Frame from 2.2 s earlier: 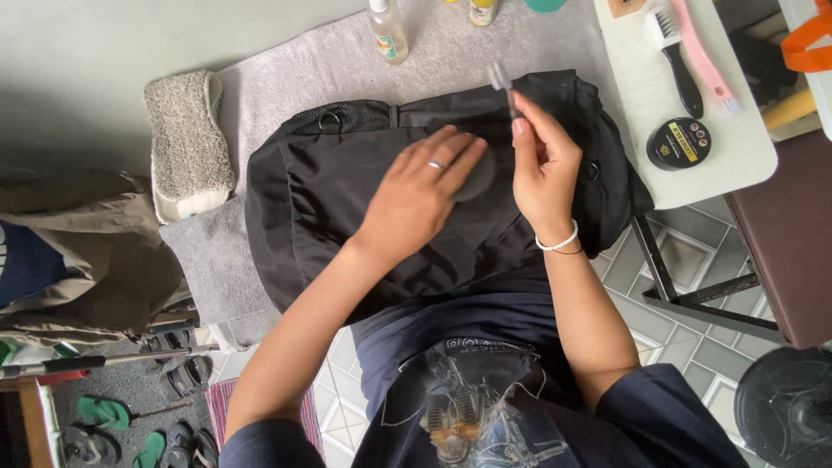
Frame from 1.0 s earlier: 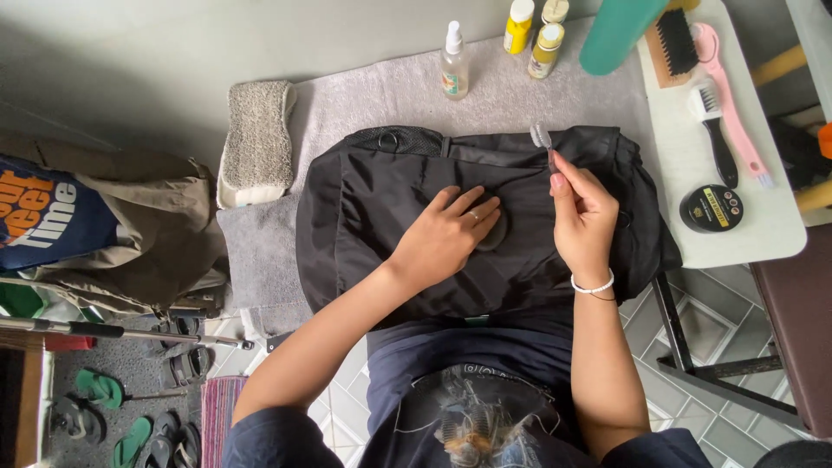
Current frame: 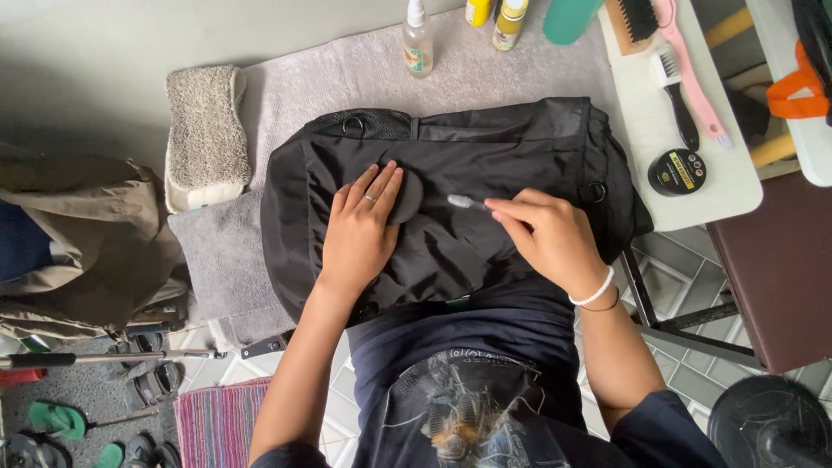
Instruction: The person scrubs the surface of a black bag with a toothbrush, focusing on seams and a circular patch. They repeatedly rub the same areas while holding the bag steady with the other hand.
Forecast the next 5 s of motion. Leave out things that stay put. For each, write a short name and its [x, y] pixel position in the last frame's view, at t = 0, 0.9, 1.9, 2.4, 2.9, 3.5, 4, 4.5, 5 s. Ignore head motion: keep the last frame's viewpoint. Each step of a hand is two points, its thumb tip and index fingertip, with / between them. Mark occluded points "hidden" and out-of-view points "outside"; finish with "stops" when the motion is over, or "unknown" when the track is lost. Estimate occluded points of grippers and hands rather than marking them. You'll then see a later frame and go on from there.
clear gray toothbrush: [484, 205] [507, 156] [517, 130] [521, 129] [512, 136] [538, 123] [611, 198] [605, 197] [595, 157]
round dark gray sponge pad: [399, 195] [420, 188] [390, 197] [469, 193] [373, 210] [316, 203] [343, 181] hidden hidden
left hand: [386, 217]/[400, 171] [422, 209]/[428, 165] [399, 199]/[399, 194] [475, 205]/[478, 200] [373, 214]/[383, 200] [306, 221]/[310, 183] [357, 184]/[342, 176] [491, 139]/[508, 128] [475, 151]/[502, 139]
right hand: [505, 212]/[488, 202] [517, 170]/[509, 154] [522, 149]/[519, 137] [526, 148]/[523, 137] [518, 151]/[515, 139] [547, 132]/[539, 121] [577, 214]/[606, 200] [594, 214]/[605, 197] [604, 177]/[593, 165]

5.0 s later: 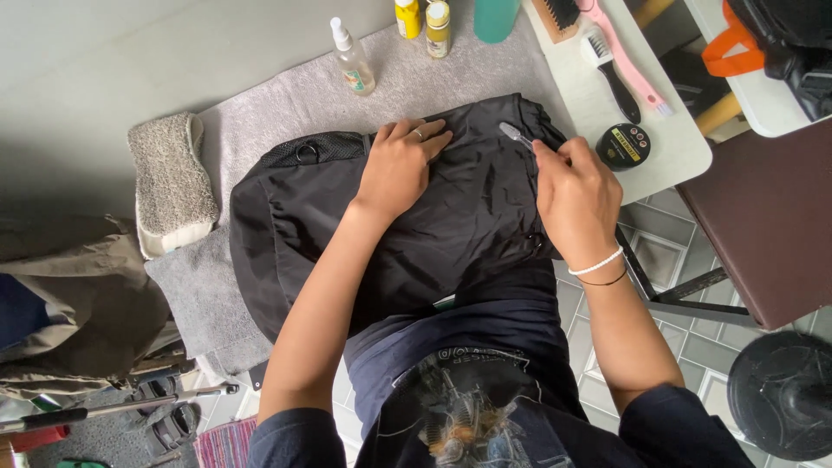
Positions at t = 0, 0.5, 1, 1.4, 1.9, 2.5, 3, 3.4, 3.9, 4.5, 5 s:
clear gray toothbrush: [530, 144] [526, 161] [544, 113] [543, 125] [541, 138] [540, 153] [541, 174] [556, 179] [562, 165] [562, 157] [551, 161]
right hand: [542, 162]/[530, 152] [547, 168]/[536, 158] [560, 124]/[552, 112] outside outside [557, 155]/[546, 151] [557, 177]/[549, 174] [569, 178]/[562, 174] [576, 170]/[569, 168] [574, 162]/[568, 163] [559, 169]/[554, 172]

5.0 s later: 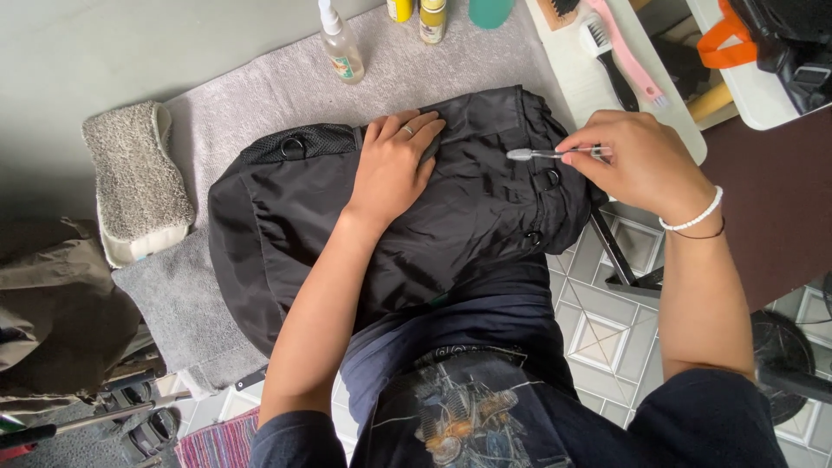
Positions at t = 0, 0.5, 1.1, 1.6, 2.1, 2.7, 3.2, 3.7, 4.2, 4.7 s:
clear gray toothbrush: [556, 153] [543, 163] [547, 90] [518, 92] [516, 90] [514, 154] [522, 158] [522, 161] [516, 155] [520, 98]
round dark gray sponge pad: hidden hidden [470, 148] [500, 182] [454, 212] [415, 174] [415, 176] [413, 178] [411, 174] [484, 168]
left hand: [429, 158]/[442, 121] [430, 159]/[442, 121] [451, 168]/[480, 120] [492, 199]/[511, 173] [448, 231]/[456, 210] [411, 189]/[425, 157] [414, 190]/[424, 157] [414, 190]/[424, 158] [416, 188]/[422, 155] [474, 180]/[493, 153]
right hand: [565, 163]/[559, 164] [553, 164]/[545, 164] [547, 108]/[543, 105] [510, 112]/[527, 106] [511, 111]/[525, 105] [531, 154]/[522, 149] [534, 165]/[527, 165] [537, 166]/[531, 161] [535, 154]/[530, 147] [516, 121]/[526, 103]

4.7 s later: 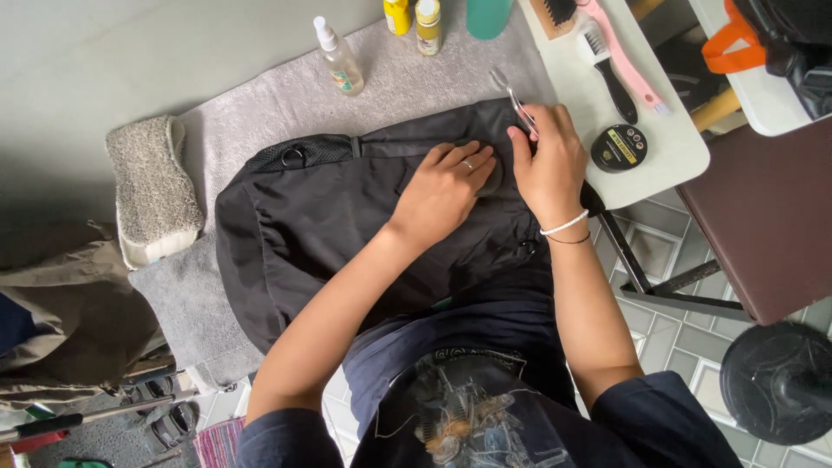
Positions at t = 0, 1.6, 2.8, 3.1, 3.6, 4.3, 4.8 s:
clear gray toothbrush: [516, 104] outside [563, 148] [565, 150] [559, 139] [547, 152] [538, 146]
round dark gray sponge pad: [482, 173] [368, 185] [375, 190] stops
left hand: [473, 185]/[491, 158] [362, 193]/[366, 162] [369, 200]/[377, 166] stops
right hand: [513, 126]/[523, 109] outside [575, 151]/[564, 146] [579, 148]/[569, 143] [574, 143]/[564, 139] [564, 147]/[552, 147] [556, 154]/[548, 151]

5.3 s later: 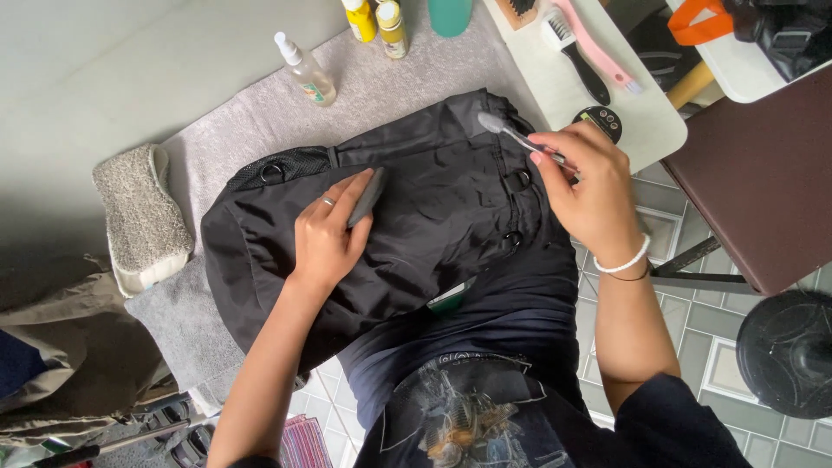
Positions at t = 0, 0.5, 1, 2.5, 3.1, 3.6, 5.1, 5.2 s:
black bag: [383, 221] [383, 221] [383, 221] [383, 221] [392, 220] [400, 219] [504, 212] [427, 269]
clear gray toothbrush: [524, 140] [477, 89] [473, 88] [471, 89] [526, 98] [592, 227] hidden hidden
round dark gray sponge pad: [365, 198] [471, 151] [472, 192] [469, 233] [250, 181] [249, 178] outside outside
left hand: [366, 201]/[375, 171] [457, 165]/[476, 131] [456, 194]/[478, 179] [456, 239]/[482, 229] [250, 191]/[232, 179] [240, 183]/[236, 152] [260, 359]/[279, 343] [192, 456]/outside
right hand: [538, 150]/[532, 138] [494, 103]/[484, 100] [490, 101]/[480, 101] [492, 100]/[480, 97] [502, 136]/[529, 130] [514, 244]/[562, 242] [725, 204]/[762, 155] [777, 116]/[759, 65]

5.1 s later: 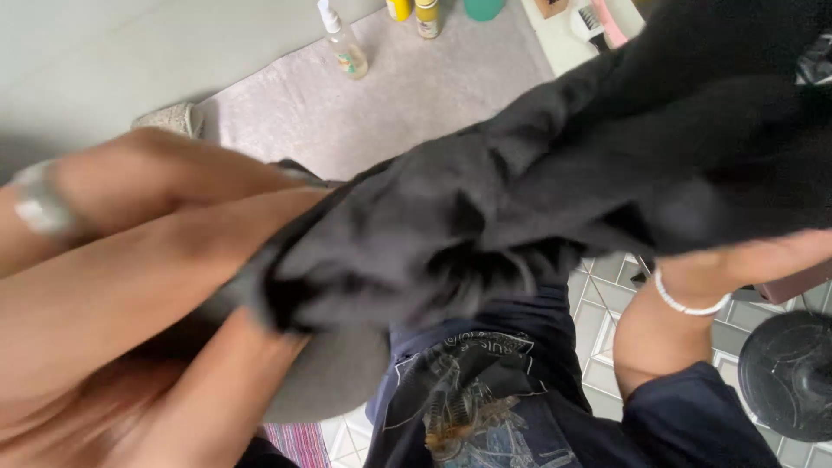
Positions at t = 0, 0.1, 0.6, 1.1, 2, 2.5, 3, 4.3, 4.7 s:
black bag: [533, 182] [451, 235] [424, 211] [402, 211] [425, 195] [425, 201] [427, 201] [407, 202] [408, 202]
clear gray toothbrush: hidden hidden [346, 39] [399, 89] hidden hidden hidden [374, 145] [367, 153]
round dark gray sponge pad: [325, 371] [314, 357] [299, 338] [309, 265] [326, 183] [324, 183] [323, 186] [313, 190] [314, 190]
left hand: [335, 232]/[354, 218] [277, 300]/[248, 304] [289, 283]/[273, 320] [306, 224]/[307, 215] [331, 140]/[330, 137] [327, 142]/[327, 140] [327, 144]/[329, 146] [320, 149]/[325, 150] [320, 149]/[325, 150]
right hand: [745, 199]/[786, 153] [802, 120]/[789, 70] [371, 111]/[383, 77] [401, 143]/[414, 124] [419, 106]/[451, 93] unknown

